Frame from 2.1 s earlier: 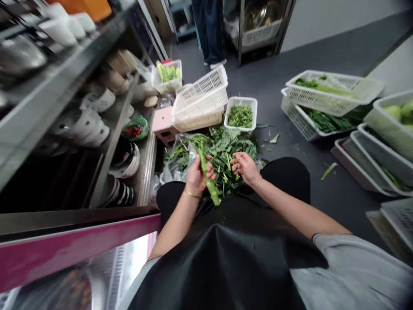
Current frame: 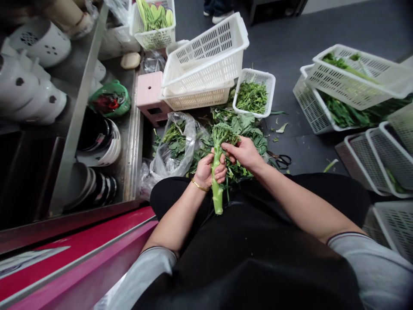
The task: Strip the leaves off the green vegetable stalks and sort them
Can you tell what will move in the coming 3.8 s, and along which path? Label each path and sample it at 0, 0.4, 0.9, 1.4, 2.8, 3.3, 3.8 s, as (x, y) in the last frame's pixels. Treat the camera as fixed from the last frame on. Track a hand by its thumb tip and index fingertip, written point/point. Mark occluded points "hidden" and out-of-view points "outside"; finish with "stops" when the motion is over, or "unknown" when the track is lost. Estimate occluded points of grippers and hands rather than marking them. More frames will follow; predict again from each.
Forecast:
green broccolini stalk: (218, 165) (220, 166) (219, 169) (216, 148) (186, 144) (188, 143) (183, 141)
left hand: (213, 149)/(221, 161) (214, 149)/(221, 159) (214, 150)/(220, 161) (224, 154)/(216, 151) (180, 134)/(186, 136) (181, 137)/(190, 133) (176, 135)/(184, 134)
right hand: (220, 144)/(228, 149) (220, 142)/(229, 144) (220, 149)/(228, 147) (219, 143)/(226, 146) (220, 167)/(218, 170) (234, 192)/(232, 190) (228, 195)/(228, 193)

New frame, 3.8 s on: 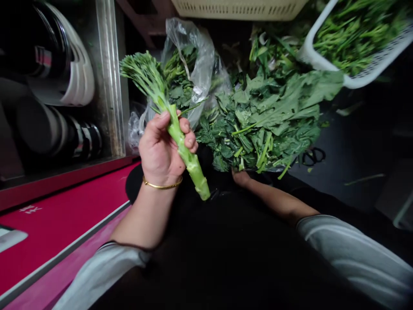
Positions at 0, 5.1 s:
left hand: (160, 108)/(178, 111) (243, 77)/(234, 80)
right hand: (230, 182)/(230, 177) (247, 101)/(246, 85)

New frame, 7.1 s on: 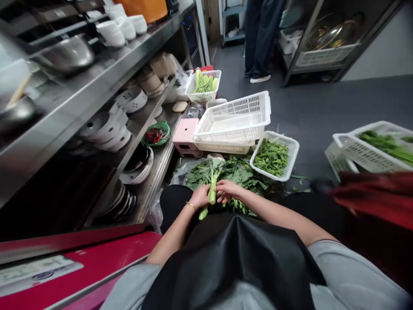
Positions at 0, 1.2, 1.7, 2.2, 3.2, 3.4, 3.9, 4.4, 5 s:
long green broccolini stalk: (214, 181) (216, 166) (216, 167) (199, 160) (206, 164) (216, 166) (215, 169) (205, 167) (222, 173)
leafy green broccolini stalk: (204, 205) (208, 161) (207, 167) (181, 163) (186, 167) (191, 168) (191, 173) (180, 169) (201, 170)
large dark green leaf: hidden hidden hidden (239, 142) (229, 121) (260, 131) (253, 139) hidden hidden
left hand: (216, 196)/(213, 194) (218, 183)/(224, 184) (218, 196)/(218, 181) (200, 179)/(204, 166) (202, 192)/(206, 178) (203, 196)/(209, 184) (194, 205)/(202, 195) (190, 203)/(198, 192) (202, 197)/(209, 189)
right hand: (210, 187)/(211, 188) (220, 189)/(220, 183) (220, 172)/(228, 176) (215, 177)/(214, 182) (210, 159)/(214, 161) (223, 165)/(225, 168) (224, 174)/(224, 174) (227, 184)/(229, 177) (229, 162)/(226, 163)

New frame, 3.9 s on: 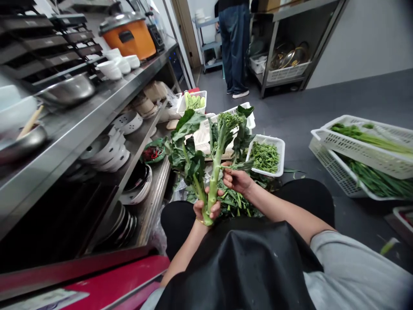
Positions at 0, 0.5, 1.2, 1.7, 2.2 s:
long green broccolini stalk: (216, 168) (207, 167) (222, 171) (199, 173) (197, 175)
leafy green broccolini stalk: (195, 175) (185, 172) (203, 172) (181, 173) (181, 171)
large dark green leaf: hidden hidden (238, 138) (246, 192) (245, 179)
left hand: (202, 203)/(208, 193) (198, 202)/(204, 192) (207, 196)/(212, 189) (202, 196)/(200, 184) (198, 200)/(198, 192)
right hand: (224, 170)/(224, 171) (228, 182)/(229, 176) (227, 160)/(224, 163) (213, 178)/(219, 186) (218, 179)/(222, 182)

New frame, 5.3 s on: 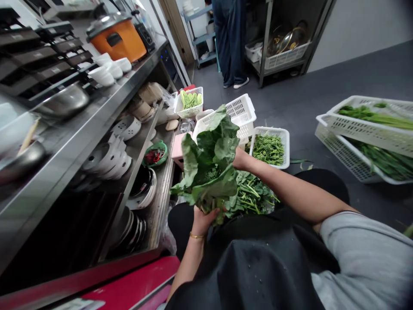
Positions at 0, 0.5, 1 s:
right hand: (214, 159)/(221, 164) (232, 172)/(225, 167) (230, 147)/(224, 148)

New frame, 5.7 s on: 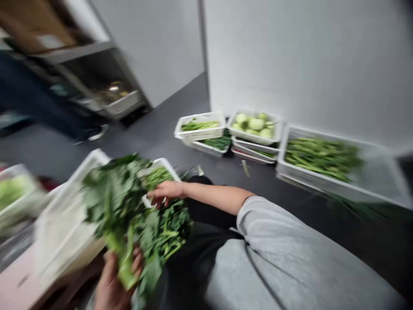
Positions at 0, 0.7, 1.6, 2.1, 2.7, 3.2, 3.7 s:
leafy green broccolini stalk: (119, 224) (53, 270) outside outside (73, 293) (76, 300) outside
left hand: (119, 248)/(129, 238) (66, 307)/(76, 308) outside outside (90, 302)/(98, 298) outside/(98, 299) outside
right hand: (153, 192)/(156, 195) (60, 288)/(82, 276) (90, 277)/(113, 263) outside/(94, 294) (68, 301)/(93, 289) (73, 296)/(93, 285) unknown

